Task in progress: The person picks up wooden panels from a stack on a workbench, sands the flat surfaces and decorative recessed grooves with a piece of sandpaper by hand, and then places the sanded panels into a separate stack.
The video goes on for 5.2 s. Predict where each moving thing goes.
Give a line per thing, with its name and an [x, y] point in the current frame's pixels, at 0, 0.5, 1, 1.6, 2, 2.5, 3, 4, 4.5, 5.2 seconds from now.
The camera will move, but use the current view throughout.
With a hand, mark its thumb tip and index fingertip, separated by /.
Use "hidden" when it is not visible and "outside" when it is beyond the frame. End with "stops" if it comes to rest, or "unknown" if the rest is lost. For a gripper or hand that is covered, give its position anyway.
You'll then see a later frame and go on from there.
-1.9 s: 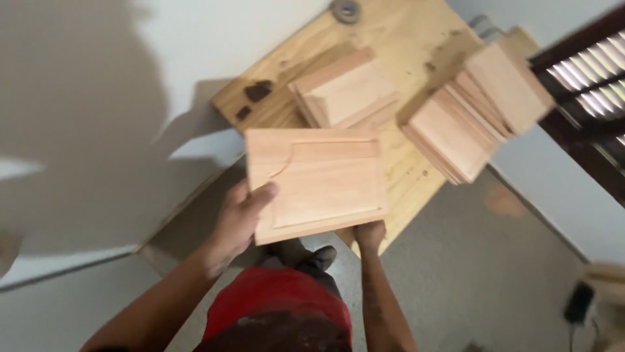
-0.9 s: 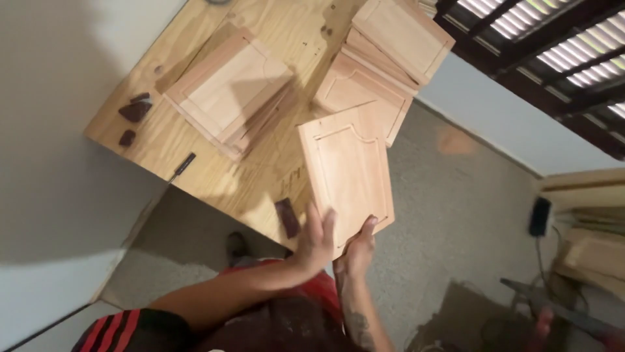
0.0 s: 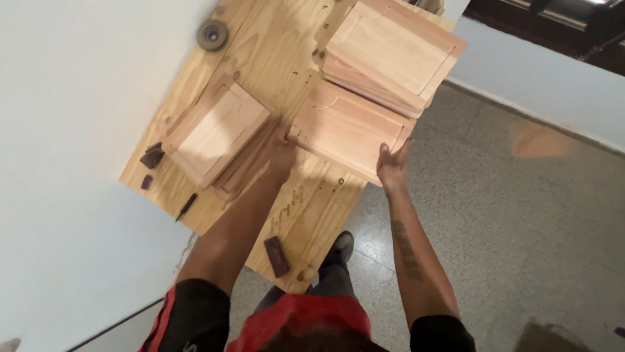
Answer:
light wooden grooved panel: [395, 53] [395, 53] [395, 53] [394, 53] [389, 55] [386, 62] [400, 50] [400, 50] [400, 50] hidden
light wooden grooved panel: [217, 133] [217, 133] [217, 133] [217, 133] [217, 133] [217, 133] [214, 132] [210, 129] [182, 160] [287, 257]
dark brown sandpaper block: [276, 256] [276, 256] [276, 256] [276, 256] [276, 256] [276, 256] [276, 256] [273, 248] [299, 306] outside
left hand: [299, 132]/[293, 122] [303, 137]/[291, 126] [293, 185]/[283, 164] [329, 72]/[336, 45] [324, 70]/[331, 49] [323, 72]/[328, 50] [334, 132]/[327, 106] [197, 156]/[183, 159] [164, 187]/[166, 177] [258, 232]/[264, 218]
right hand: [384, 146]/[398, 133] [392, 133]/[438, 123] [407, 96]/[434, 67] [424, 103]/[437, 73] [401, 115]/[427, 85] [406, 110]/[421, 91] [409, 126]/[438, 103] [266, 254]/[278, 238] [288, 308]/[298, 309] outside

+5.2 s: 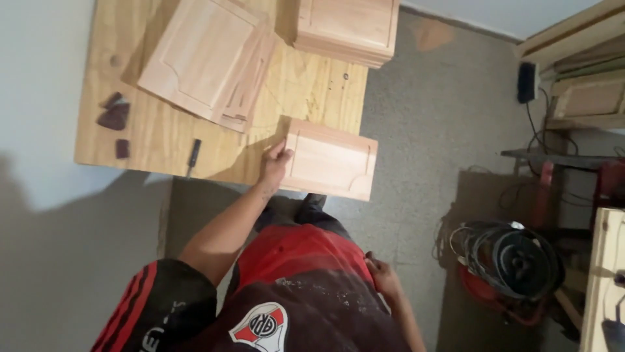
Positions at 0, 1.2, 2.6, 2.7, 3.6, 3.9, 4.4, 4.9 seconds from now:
light wooden grooved panel: [329, 160] [352, 144] [351, 140] [348, 141] [361, 136] [359, 136] [360, 136] [354, 138]
dark brown sandpaper block: [371, 259] [380, 157] [377, 140] [376, 170] [380, 116] [379, 114] [381, 145] [368, 188]
left hand: [292, 150]/[286, 138] [364, 128]/[353, 124] [357, 124]/[349, 120] [353, 126]/[347, 120] [364, 120]/[359, 120] [364, 118]/[358, 120] [363, 118]/[357, 120] [361, 123]/[352, 123]
right hand: [365, 258]/[369, 273] [379, 159]/[394, 144] [376, 145]/[385, 130] [373, 172]/[381, 156] [378, 116]/[383, 103] [378, 116]/[382, 102] [381, 146]/[387, 132] [374, 181]/[365, 170]

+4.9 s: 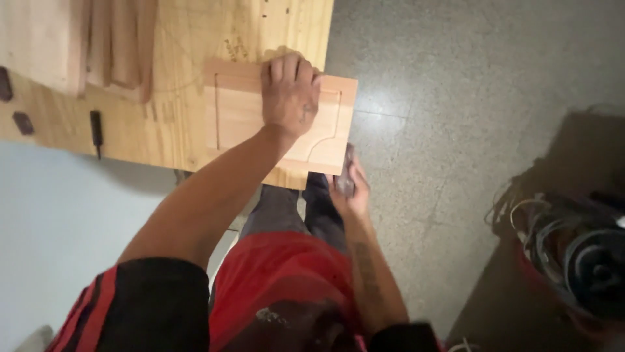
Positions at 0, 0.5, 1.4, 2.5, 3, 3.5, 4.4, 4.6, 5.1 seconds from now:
dark brown sandpaper block: [346, 171] [353, 135] [343, 173] [339, 170] [352, 119] [354, 185] [345, 166] [361, 156] [352, 129]
left hand: [320, 77]/[306, 76] [319, 78]/[310, 77] [316, 74]/[309, 75] [321, 75]/[313, 69] [313, 78]/[310, 83] [326, 102]/[321, 98] [341, 124]/[327, 114] [342, 120]/[328, 116] [336, 112]/[323, 117]
right hand: [350, 166]/[345, 144] [357, 131]/[352, 108] [356, 168]/[349, 145] [332, 166]/[351, 144] [340, 113]/[352, 94] [338, 196]/[353, 181] [361, 165]/[374, 149] [367, 159]/[378, 137] [354, 138]/[347, 126]

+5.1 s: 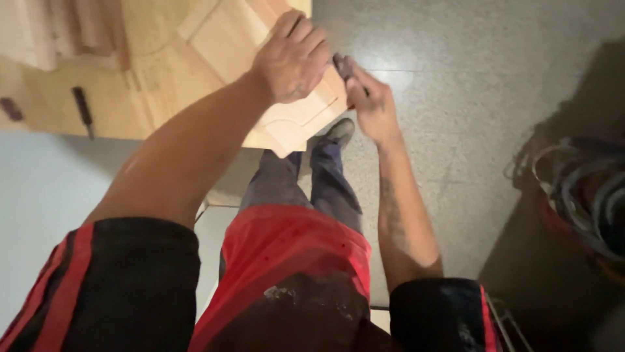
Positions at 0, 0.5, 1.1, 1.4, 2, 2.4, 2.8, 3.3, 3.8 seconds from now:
light wooden grooved panel: [268, 68] [279, 55] [275, 54] [280, 48] [277, 52] [283, 51] [276, 51] [280, 48] [279, 55]
dark brown sandpaper block: [347, 74] [325, 130] outside [325, 115] [335, 148] [335, 145] [340, 56] outside outside
left hand: [326, 54]/[313, 62] [302, 8]/outside [300, 3]/outside [297, 4]/outside [294, 3]/outside [296, 2]/outside [296, 8]/outside [302, 14]/outside [303, 7]/outside
right hand: [348, 82]/[341, 72] [317, 135]/[338, 104] outside [319, 110]/[332, 78] [325, 143]/[342, 117] [337, 115]/[325, 110] [351, 37]/[335, 17] outside outside

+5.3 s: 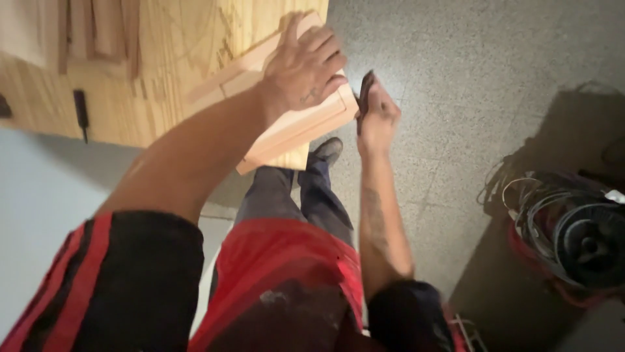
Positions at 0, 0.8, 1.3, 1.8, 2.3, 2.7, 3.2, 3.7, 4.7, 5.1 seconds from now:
light wooden grooved panel: [273, 93] [271, 94] [269, 94] [256, 80] [262, 80] [259, 90] [258, 89] [258, 83] [259, 82] [259, 76]
dark brown sandpaper block: [364, 100] [361, 116] [362, 115] [334, 142] [324, 136] [330, 125] [351, 38] [343, 58] [342, 35] [339, 19]
left hand: [345, 81]/[336, 61] [337, 69]/[333, 55] [336, 73]/[335, 58] [320, 76]/[328, 54] [313, 43]/[302, 29] [317, 45]/[301, 28] [324, 50]/[300, 20] [323, 46]/[301, 23] [318, 50]/[298, 27] [316, 50]/[296, 28]
right hand: [373, 88]/[373, 114] [374, 109]/[363, 102] [363, 112]/[377, 95] [329, 141]/[336, 123] [320, 124]/[327, 103] [328, 112]/[336, 90] [343, 37]/[352, 15] [341, 41]/[347, 15] [357, 34]/[333, 9] [352, 22]/[321, 1]

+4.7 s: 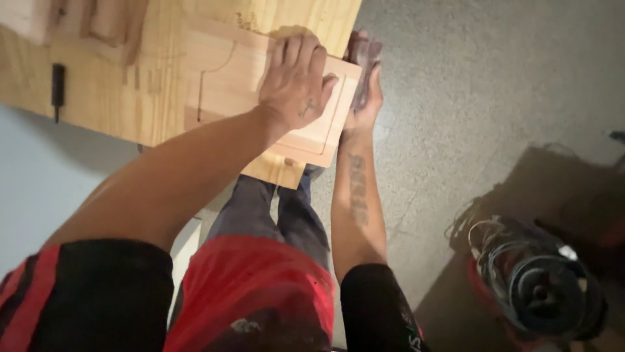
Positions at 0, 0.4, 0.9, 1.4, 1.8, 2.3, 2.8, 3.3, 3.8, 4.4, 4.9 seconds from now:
light wooden grooved panel: [269, 94] [270, 88] [259, 91] [266, 89] [268, 83] [268, 114] [269, 112] [271, 116] [310, 111] [319, 108] [318, 103]
dark brown sandpaper block: [362, 66] [364, 51] [324, 161] [349, 111] [352, 115] [345, 125] [356, 172] [358, 158] [339, 197] [341, 177] [340, 185]
left hand: [336, 75]/[319, 49] [334, 75]/[317, 49] [332, 69]/[313, 44] [336, 73]/[319, 47] [339, 78]/[325, 50] [334, 155]/[336, 124] [335, 151]/[338, 123] [333, 144]/[335, 116] [334, 131]/[321, 137] [320, 97]/[316, 55] [321, 96]/[318, 54]
right hand: [378, 69]/[359, 40] [376, 57]/[349, 29] [341, 139]/[331, 122] [352, 105]/[364, 84] [349, 111]/[362, 90] [349, 127]/[345, 132] [354, 169]/[364, 153] [370, 140]/[362, 152] [342, 186]/[336, 177] [332, 170]/[350, 152] [335, 174]/[356, 155]

